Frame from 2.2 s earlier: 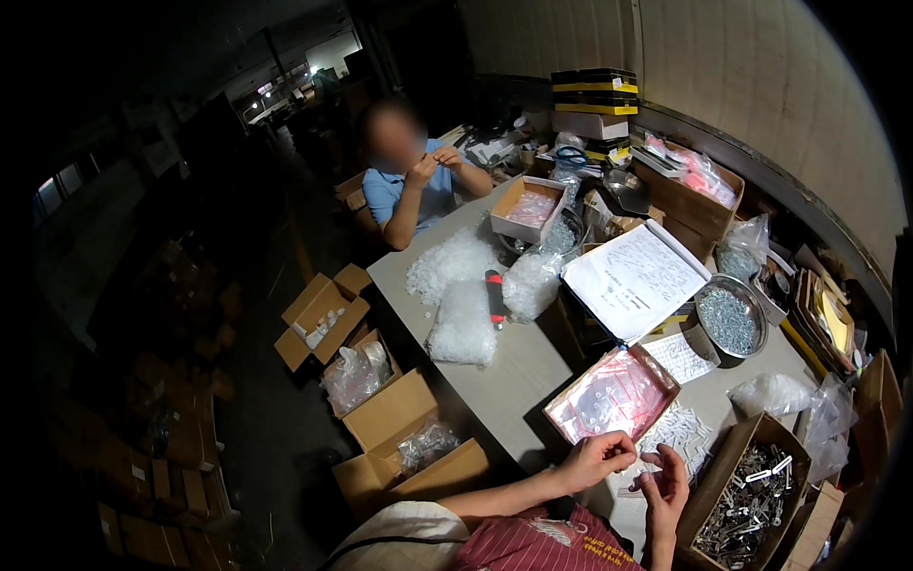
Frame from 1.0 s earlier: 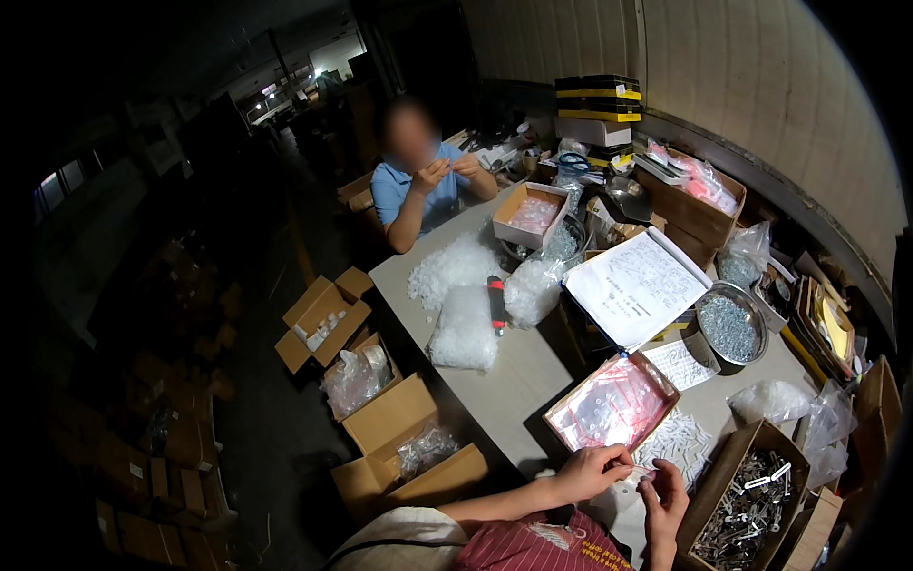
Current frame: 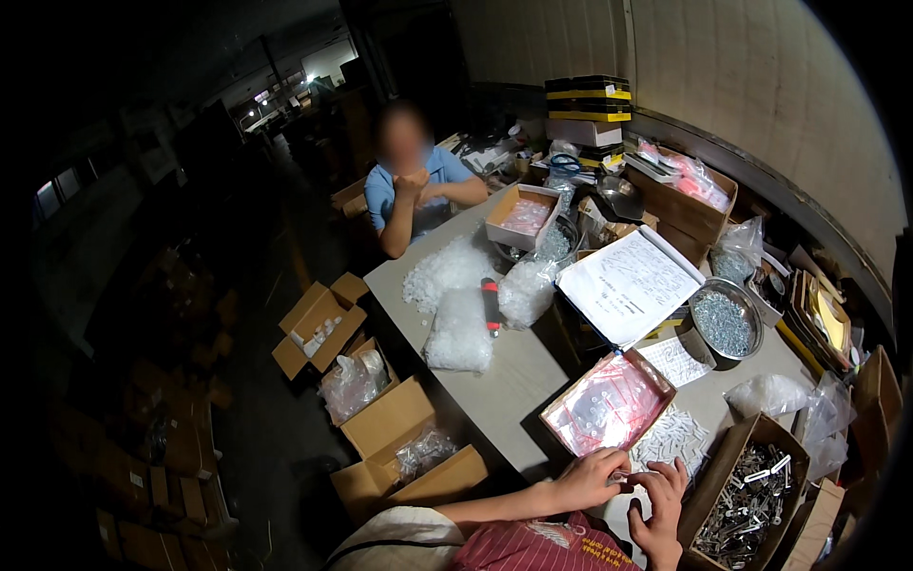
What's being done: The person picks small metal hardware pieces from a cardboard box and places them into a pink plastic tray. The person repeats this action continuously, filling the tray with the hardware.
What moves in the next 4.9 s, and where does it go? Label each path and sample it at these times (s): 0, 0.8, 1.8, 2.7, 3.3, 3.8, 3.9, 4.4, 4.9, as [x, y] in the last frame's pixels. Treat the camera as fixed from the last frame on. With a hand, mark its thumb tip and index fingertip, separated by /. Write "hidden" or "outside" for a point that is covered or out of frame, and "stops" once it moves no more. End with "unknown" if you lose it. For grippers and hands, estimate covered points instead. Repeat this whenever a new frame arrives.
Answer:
small clear zip bag: [621, 478] [617, 495] [607, 472] [617, 494] [617, 487] [632, 495] [629, 496] [600, 494] [594, 495]
left hand: [624, 485]/[622, 470] [605, 492]/[624, 479] [614, 477]/[609, 468] [628, 498]/[628, 489] [625, 496]/[629, 487] [636, 511]/[646, 495] [636, 510]/[645, 497] [607, 506]/[611, 499] [602, 507]/[607, 500]
right hand: [635, 507]/[636, 482] [613, 535]/[604, 504] [635, 472]/[665, 449] [667, 469]/[669, 468] [656, 493]/[661, 482] [651, 511]/[660, 481] [670, 507]/[676, 484] [738, 492]/[744, 481] [736, 472]/[736, 463]

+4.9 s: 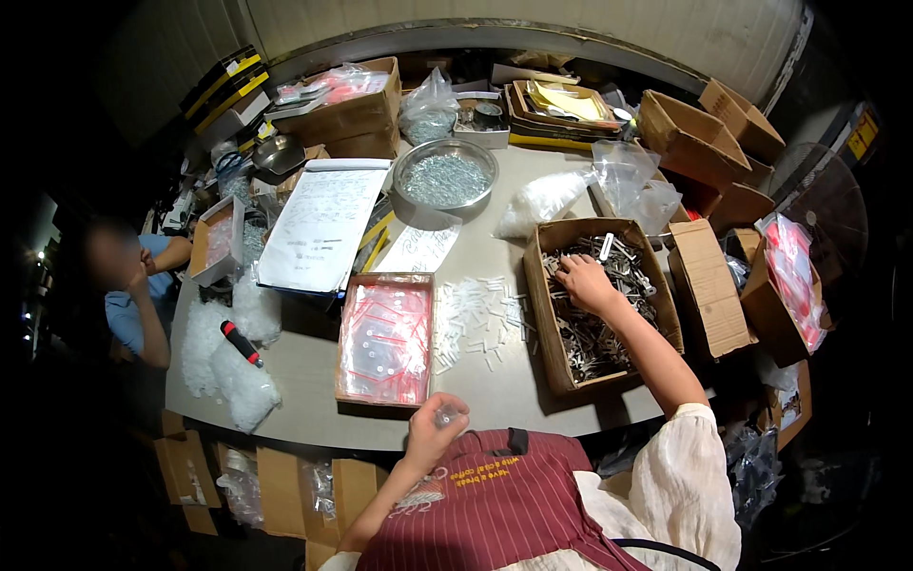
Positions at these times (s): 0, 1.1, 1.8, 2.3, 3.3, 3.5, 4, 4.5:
small clear zip bag: [447, 415] [480, 391] [463, 360] [453, 350] [453, 391] [430, 394] [307, 465] hidden
small clear zip bag: hidden hidden hidden hidden hidden hidden [391, 343] [380, 385]
small metal brackets: [562, 271] [477, 383] [462, 364] [453, 354] [449, 395] [430, 400] [311, 471] hidden
left hand: [465, 418]/[462, 408] [490, 388]/[483, 369] [449, 359]/[454, 343] [433, 346]/[438, 337] [430, 357]/[427, 357] [409, 368]/[411, 369] [287, 462]/[286, 464] [368, 403]/[356, 379]
right hand: [569, 283]/[561, 276] [485, 375]/[485, 358] [479, 357]/[482, 345] [474, 351]/[475, 339] [443, 364]/[449, 353] [434, 372]/[441, 366] [399, 342]/[398, 328] [408, 383]/[390, 376]

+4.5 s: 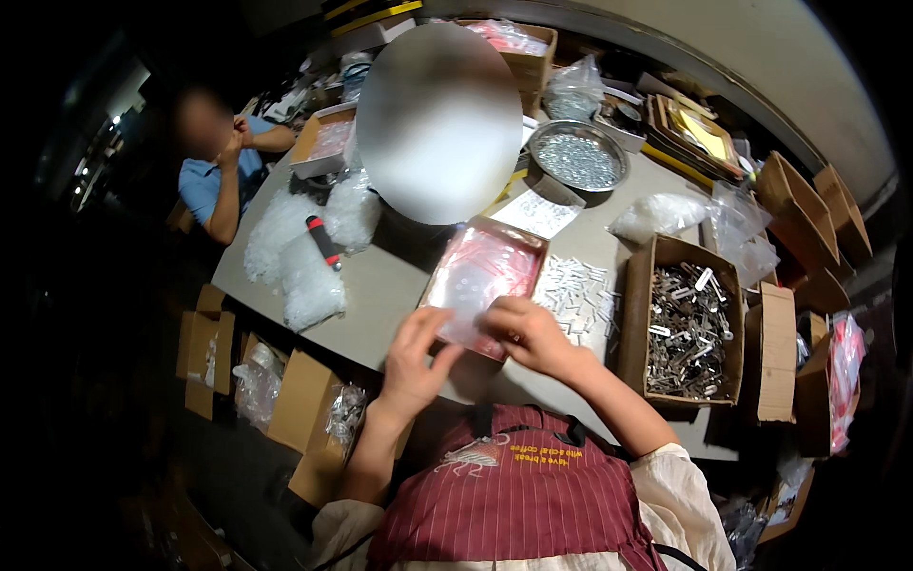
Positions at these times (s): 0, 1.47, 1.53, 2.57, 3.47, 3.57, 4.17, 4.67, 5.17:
small clear zip bag: [468, 328] [556, 359] [554, 362] [533, 377] stops
small metal brackets: hidden hidden hidden hidden [660, 327] [659, 330] [680, 316] hidden hidden
left hand: [447, 341]/[446, 314] [550, 373]/[555, 348] [550, 374]/[558, 348] [542, 384]/[542, 369] [543, 380]/[543, 368] stops
right hand: [496, 335]/[483, 322] [588, 370]/[584, 350] [588, 378]/[579, 357] [650, 311]/[656, 310] [668, 320]/[671, 315] [668, 318]/[672, 315] [688, 313]/[692, 317] [664, 353]/[672, 337] [654, 349]/[665, 348]

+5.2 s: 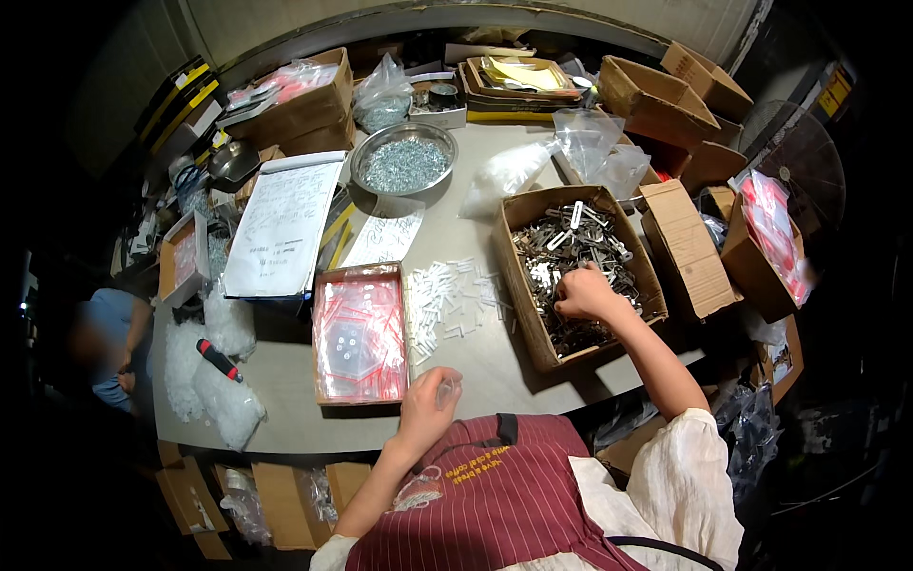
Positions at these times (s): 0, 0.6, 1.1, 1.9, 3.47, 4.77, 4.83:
small clear zip bag: [447, 390] [448, 390] [448, 389] [446, 385] [455, 362] [373, 441] [366, 444]
small metal brackets: hidden hidden [564, 277] hidden [468, 372] [377, 449] [370, 452]
left hand: [458, 387]/[454, 378] [460, 387]/[455, 378] [460, 386]/[456, 375] [457, 386]/[452, 372] [468, 383]/[484, 368] [353, 425]/[353, 423] [339, 433]/[341, 431]
right hand: [561, 303]/[572, 297] [557, 286]/[562, 288] [564, 282]/[571, 281] [550, 290]/[564, 291] [464, 352]/[464, 348] [386, 422]/[382, 409] [378, 425]/[373, 414]

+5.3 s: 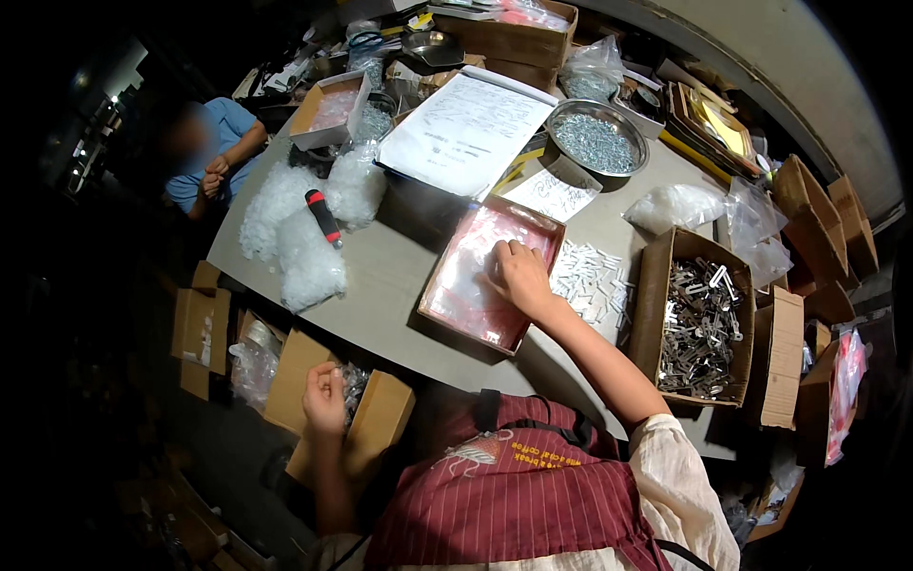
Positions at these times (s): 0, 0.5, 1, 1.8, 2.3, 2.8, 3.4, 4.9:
small clear zip bag: [488, 271] [490, 302] [500, 341] [518, 342] [552, 354] [547, 364] [541, 368] [540, 369]
left hand: [333, 371]/[334, 367] [468, 305]/[474, 302] [490, 333]/[499, 328] [531, 349]/[523, 337] [540, 360]/[554, 338] [544, 366]/[555, 344] [551, 376]/[551, 362] [550, 374]/[550, 364]
right hand: [487, 272]/[499, 259] [523, 304]/[524, 295] [588, 327]/[588, 309] [582, 328]/[594, 323] [573, 366]/[574, 346] [565, 409]/[547, 380] [652, 353]/[667, 342] [675, 352]/[671, 343]

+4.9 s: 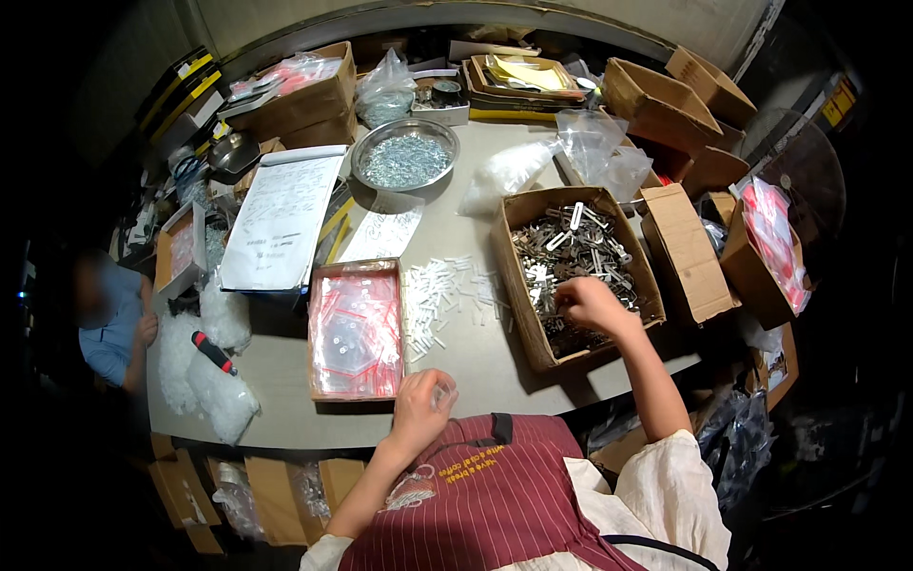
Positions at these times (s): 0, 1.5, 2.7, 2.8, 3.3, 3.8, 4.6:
small clear zip bag: [441, 395] [441, 397] [474, 384] [467, 386] [459, 366] [437, 386] hidden
small metal brackets: [555, 300] hidden [479, 365] [468, 379] [462, 368] [440, 390] hidden
left hand: [453, 395]/[446, 387] [452, 395]/[446, 386] [479, 388]/[476, 370] [480, 389]/[479, 369] [447, 364]/[447, 349] [422, 374]/[422, 370] [291, 449]/[279, 441]
right hand: [570, 308]/[562, 301] [571, 310]/[563, 306] [514, 411]/[485, 396] [508, 400]/[481, 385] [483, 362]/[475, 347] [437, 377]/[438, 368] [364, 320]/[371, 309]

